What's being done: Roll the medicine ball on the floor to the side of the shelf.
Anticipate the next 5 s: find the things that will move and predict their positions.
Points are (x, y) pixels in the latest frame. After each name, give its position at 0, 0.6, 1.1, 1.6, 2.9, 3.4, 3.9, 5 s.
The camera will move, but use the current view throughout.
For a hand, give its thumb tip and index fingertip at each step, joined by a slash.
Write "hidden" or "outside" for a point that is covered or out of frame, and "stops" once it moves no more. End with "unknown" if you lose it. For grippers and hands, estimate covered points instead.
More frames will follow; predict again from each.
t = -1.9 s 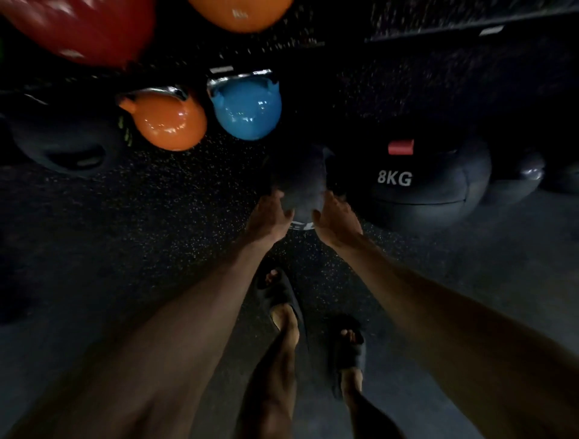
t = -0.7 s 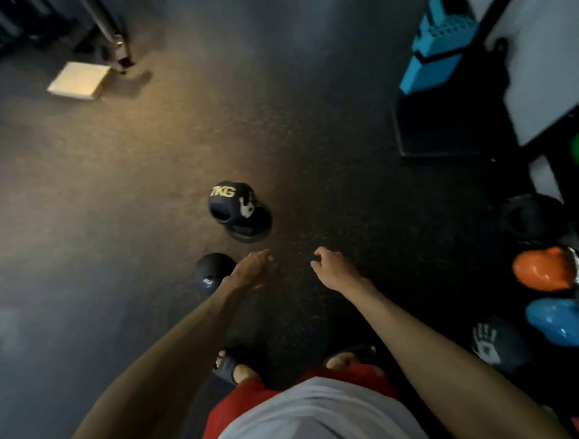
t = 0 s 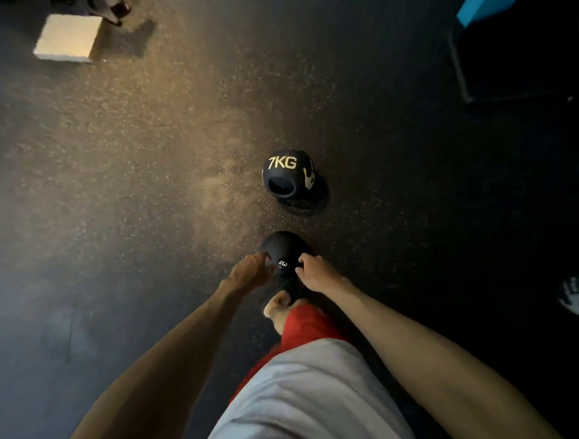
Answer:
small black slam ball: (284, 253) (284, 253) (284, 253) (308, 246) (376, 227) (403, 215) (428, 217) (483, 215)
left hand: (271, 264)/(268, 261) (266, 239)/(266, 237) (266, 239)/(275, 235) (295, 248)/(310, 228) (394, 215)/(392, 207) (405, 213)/(416, 198) (443, 203)/(442, 194) (499, 213)/(513, 200)
right hand: (297, 265)/(301, 261) (281, 255)/(285, 256) (269, 260)/(289, 263) (317, 244)/(330, 256) (374, 225)/(397, 236) (408, 214)/(421, 224) (439, 216)/(451, 227) (514, 222)/(503, 234)

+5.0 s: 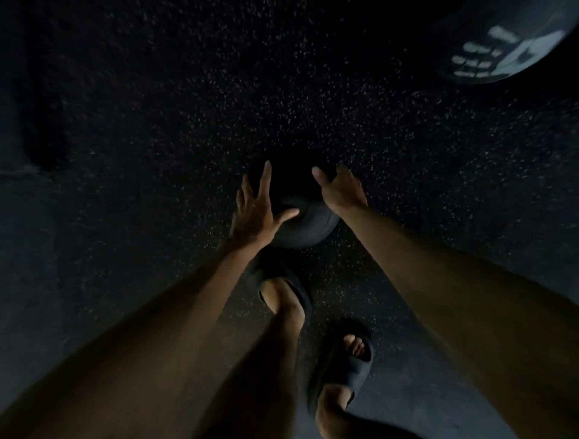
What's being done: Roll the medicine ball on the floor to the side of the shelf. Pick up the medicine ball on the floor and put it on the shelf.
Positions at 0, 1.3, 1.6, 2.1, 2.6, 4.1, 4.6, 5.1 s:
small black slam ball: (293, 199) (343, 54) (357, 32) (358, 48) stops
left hand: (299, 204)/(266, 159) outside outside outside unknown
right hand: (317, 161)/(335, 168) (357, 12)/(397, 1) outside outside unknown

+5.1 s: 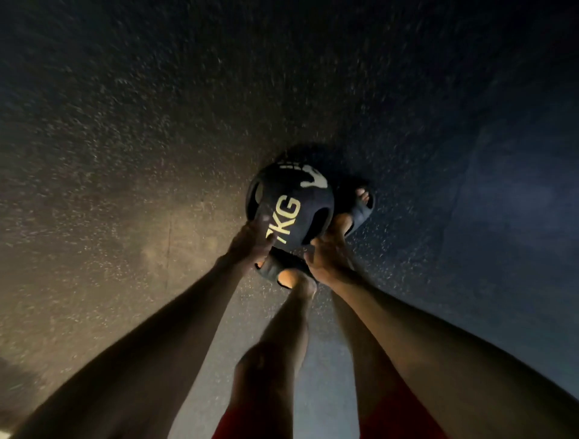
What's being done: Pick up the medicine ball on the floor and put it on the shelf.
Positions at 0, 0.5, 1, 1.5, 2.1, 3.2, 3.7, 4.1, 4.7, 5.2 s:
black 7KG medicine ball with handles: (289, 205) (292, 201) (324, 130) (353, 65) outside outside outside outside outside outside
left hand: (275, 232)/(264, 214) (275, 213)/(262, 197) (322, 144)/(310, 103) (352, 85)/(330, 47) outside outside outside outside outside outside
right hand: (305, 248)/(319, 236) (294, 222)/(312, 219) (343, 125)/(359, 117) (364, 67)/(400, 48) outside outside outside outside outside outside

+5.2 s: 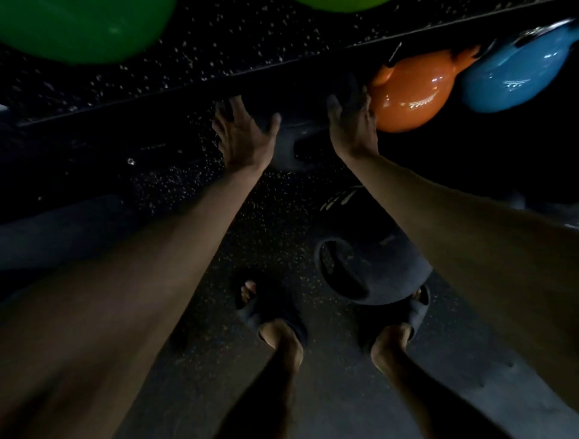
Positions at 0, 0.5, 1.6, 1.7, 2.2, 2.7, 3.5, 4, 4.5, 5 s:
black 5KG medicine ball with handles: (294, 122) (277, 139) (258, 239) (260, 238) (246, 263) (244, 261) (244, 257) (70, 302) hidden hidden
left hand: (277, 113)/(236, 95) (233, 129)/(215, 119) (218, 278)/(187, 283) (226, 289)/(192, 285) (202, 317)/(183, 296) (189, 308)/(178, 292) (188, 308)/(193, 319) outside unknown
right hand: (333, 96)/(360, 86) (260, 139)/(312, 114) (272, 304)/(301, 269) (276, 309)/(303, 273) (283, 300)/(292, 288) (256, 265)/(260, 255) (269, 259)/(262, 262) unknown

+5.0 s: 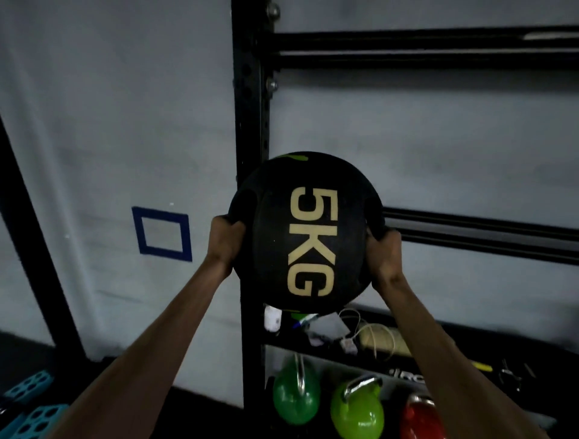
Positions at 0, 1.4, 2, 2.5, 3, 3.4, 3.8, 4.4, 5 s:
black 5KG medicine ball with handles: (306, 232) (307, 167) stops
left hand: (240, 230)/(243, 236) (267, 165)/(249, 140) (269, 167)/(253, 138) (271, 188)/(261, 176) (315, 300)/(316, 300) outside outside outside outside
right hand: (363, 228)/(366, 241) (346, 157)/(346, 162) (341, 169)/(340, 175) (353, 182)/(352, 177) (365, 295)/(357, 296) outside outside outside outside

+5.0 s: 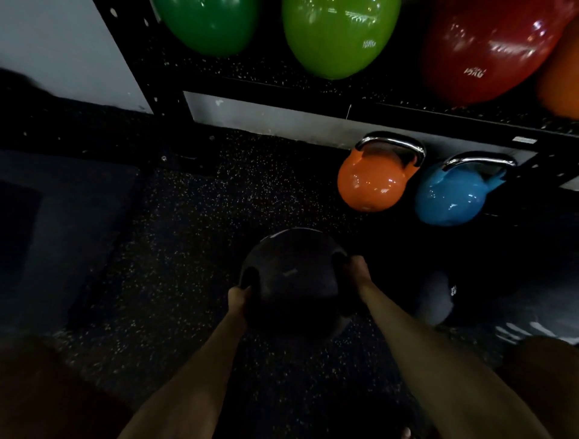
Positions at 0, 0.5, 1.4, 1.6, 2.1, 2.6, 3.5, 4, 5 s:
black 7KG medicine ball with handles: (295, 285) (298, 178) hidden hidden hidden hidden hidden hidden hidden

